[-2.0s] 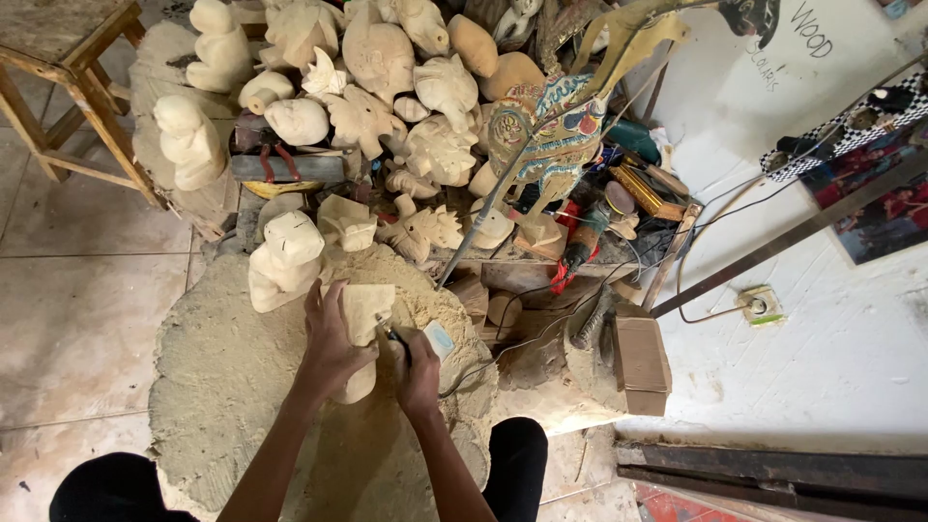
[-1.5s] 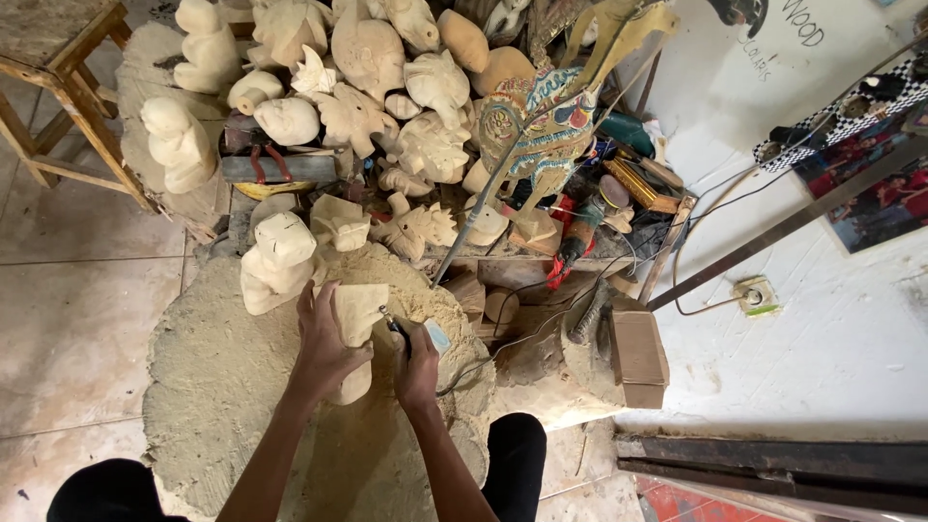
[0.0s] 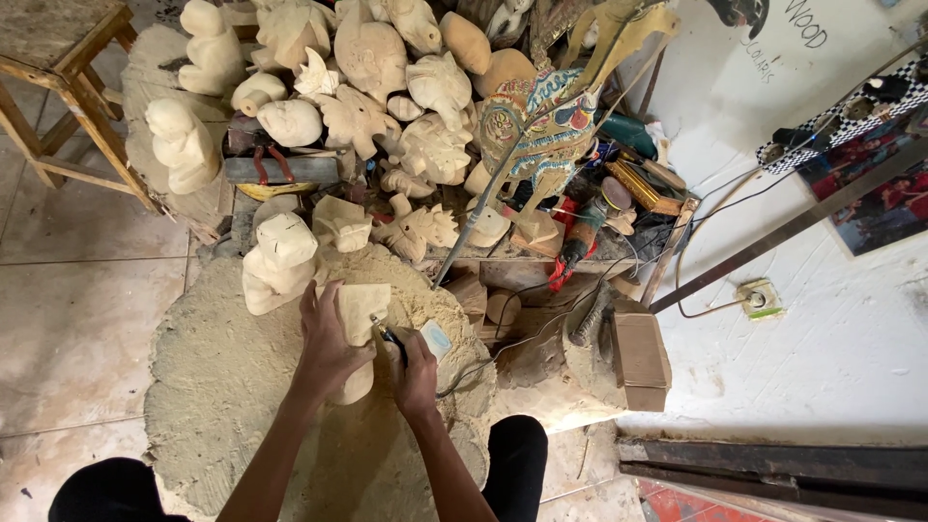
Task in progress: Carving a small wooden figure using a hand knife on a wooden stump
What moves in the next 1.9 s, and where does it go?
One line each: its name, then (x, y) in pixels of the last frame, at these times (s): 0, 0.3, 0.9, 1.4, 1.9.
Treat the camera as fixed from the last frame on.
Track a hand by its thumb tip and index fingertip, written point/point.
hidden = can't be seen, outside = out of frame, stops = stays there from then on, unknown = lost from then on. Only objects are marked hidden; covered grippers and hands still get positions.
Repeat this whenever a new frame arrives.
left hand: (374, 351)/(345, 280) (377, 353)/(346, 279) (357, 365)/(338, 280) (365, 364)/(348, 283) (367, 363)/(347, 283)

